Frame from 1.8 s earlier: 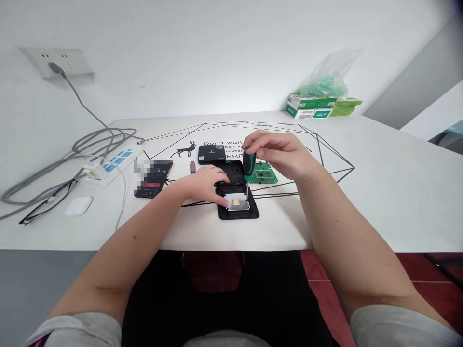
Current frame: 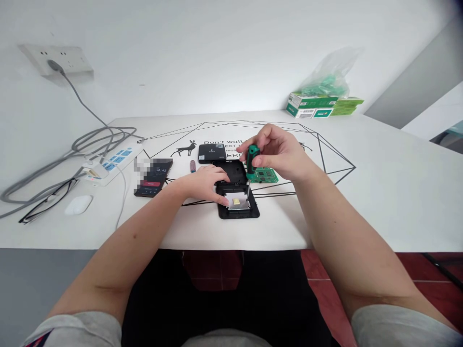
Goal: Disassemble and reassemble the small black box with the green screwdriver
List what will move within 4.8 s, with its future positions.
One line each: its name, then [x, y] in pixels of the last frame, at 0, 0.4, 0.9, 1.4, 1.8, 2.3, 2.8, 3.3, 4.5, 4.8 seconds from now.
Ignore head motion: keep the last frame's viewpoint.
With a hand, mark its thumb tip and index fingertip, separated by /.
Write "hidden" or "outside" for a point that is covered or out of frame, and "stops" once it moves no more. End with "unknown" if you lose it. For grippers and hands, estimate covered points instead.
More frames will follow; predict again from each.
green and black screwdriver: [251, 168] [252, 168] [251, 166] [247, 167] [250, 158] [247, 153] [273, 143] [284, 167] [295, 161] [295, 161]
silver metal plate with yellow pad: [238, 200] [238, 200] [238, 200] [238, 200] [238, 200] [238, 200] [238, 200] [238, 200] [261, 189] [266, 193]
left hand: [230, 205]/[230, 184] [230, 205]/[229, 184] [230, 205]/[229, 184] [230, 205]/[228, 184] [229, 205]/[229, 184] [229, 189]/[229, 189] [203, 168]/[203, 171] [205, 167]/[205, 172] [221, 190]/[219, 181] [221, 189]/[216, 185]
right hand: [250, 162]/[259, 149] [253, 153]/[247, 153] [246, 163]/[260, 146] [251, 153]/[244, 151] [243, 155]/[248, 137] [242, 145]/[250, 130] [276, 125]/[275, 121] [278, 160]/[281, 158] [274, 200]/[268, 192] [262, 185]/[263, 182]

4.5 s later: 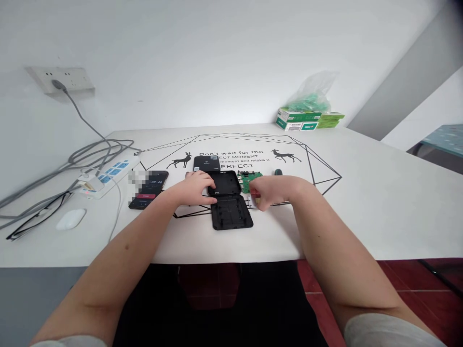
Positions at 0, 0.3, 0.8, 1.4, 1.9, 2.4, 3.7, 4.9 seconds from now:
green circuit board: [250, 180] [247, 181] [246, 180] [233, 164] [218, 183] [217, 182] [217, 180] [224, 181]
left hand: [216, 201]/[214, 192] [216, 200]/[211, 196] [215, 195]/[210, 197] [216, 190]/[213, 171] [216, 191]/[212, 171] [215, 193]/[212, 174] stops
right hand: [267, 210]/[261, 203] [256, 196]/[257, 193] [253, 193]/[253, 192] [236, 168]/[237, 171] [227, 189]/[228, 191] [227, 187]/[227, 190] [228, 185]/[220, 183] [224, 188]/[238, 189]

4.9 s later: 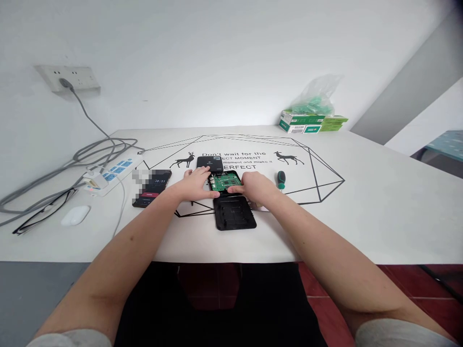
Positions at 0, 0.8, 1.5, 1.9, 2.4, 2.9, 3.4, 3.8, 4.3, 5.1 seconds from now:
green and black screwdriver: [281, 181] [281, 181] [281, 181] [281, 181] [281, 181] [281, 181] [282, 183] [269, 180] [259, 162] [239, 167]
silver metal plate with yellow pad: [259, 206] [259, 206] [255, 197] [243, 197] [231, 213] stops
left hand: [220, 194]/[211, 173] [219, 192]/[212, 173] [215, 202]/[212, 169] [200, 183]/[204, 183] [202, 183]/[205, 186] [201, 181]/[204, 184] [202, 182]/[206, 184] [203, 182]/[203, 187] [210, 185]/[211, 186] [217, 194]/[216, 195]
right hand: [226, 189]/[241, 190] [241, 188]/[247, 184] [259, 209]/[257, 192] [248, 207]/[246, 195] [235, 227]/[233, 213] [231, 224]/[237, 216] [274, 174]/[286, 172] [266, 176]/[271, 167] [259, 154]/[262, 142] [239, 169]/[244, 146]

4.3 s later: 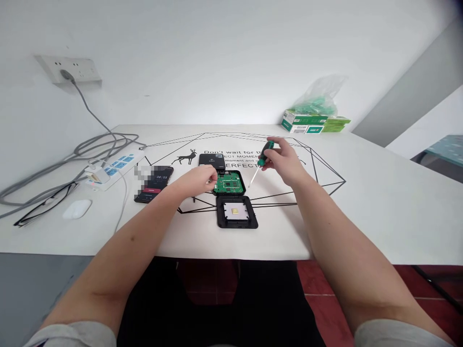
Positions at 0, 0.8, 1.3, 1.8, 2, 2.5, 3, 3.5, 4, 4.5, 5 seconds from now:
green and black screwdriver: [263, 160] [243, 164] [244, 165] [242, 169] [241, 170] [237, 176] [237, 179] [242, 175] stops
left hand: [212, 182]/[213, 183] [219, 191]/[218, 193] [219, 193]/[220, 194] [221, 198]/[222, 201] [223, 201]/[223, 205] [225, 204]/[224, 207] [222, 204]/[225, 207] [220, 192]/[225, 196] [201, 176]/[205, 178] [206, 180]/[206, 185] [207, 180]/[205, 185]
right hand: [263, 153]/[265, 140] [243, 167]/[248, 143] [244, 168]/[249, 143] [240, 172]/[239, 147] [239, 173]/[236, 148] [233, 181]/[230, 158] [237, 180]/[229, 160] [239, 175]/[243, 161] [245, 171]/[235, 162] [244, 168]/[235, 161] [243, 169]/[242, 161]

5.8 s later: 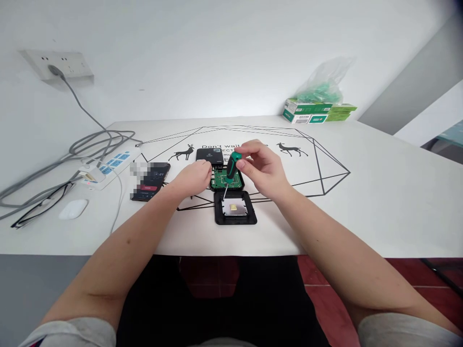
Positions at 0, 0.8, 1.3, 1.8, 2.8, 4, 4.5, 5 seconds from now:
green and black screwdriver: [231, 171] [229, 170] [234, 168] [237, 171] [231, 171] [233, 173] [229, 179] [231, 184]
left hand: [208, 172]/[209, 177] [209, 177]/[209, 180] [209, 176]/[210, 181] [214, 175]/[214, 182] [223, 182]/[218, 187] [225, 211]/[224, 214] [221, 213]/[227, 216] [220, 214]/[226, 217]
right hand: [237, 164]/[236, 154] [238, 164]/[226, 153] [236, 162]/[245, 155] [241, 162]/[231, 151] [226, 176]/[228, 153] [231, 179]/[226, 150] [223, 189]/[219, 163] [233, 182]/[233, 167]

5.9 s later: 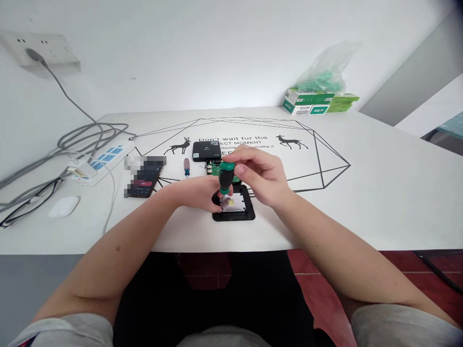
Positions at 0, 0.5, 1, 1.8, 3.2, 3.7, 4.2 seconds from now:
right hand: [234, 171]/[225, 166] [235, 171]/[230, 167] [234, 170]/[225, 163] [226, 181]/[238, 167] [228, 179]/[230, 166] [229, 178]/[229, 168] [233, 178]/[235, 170]

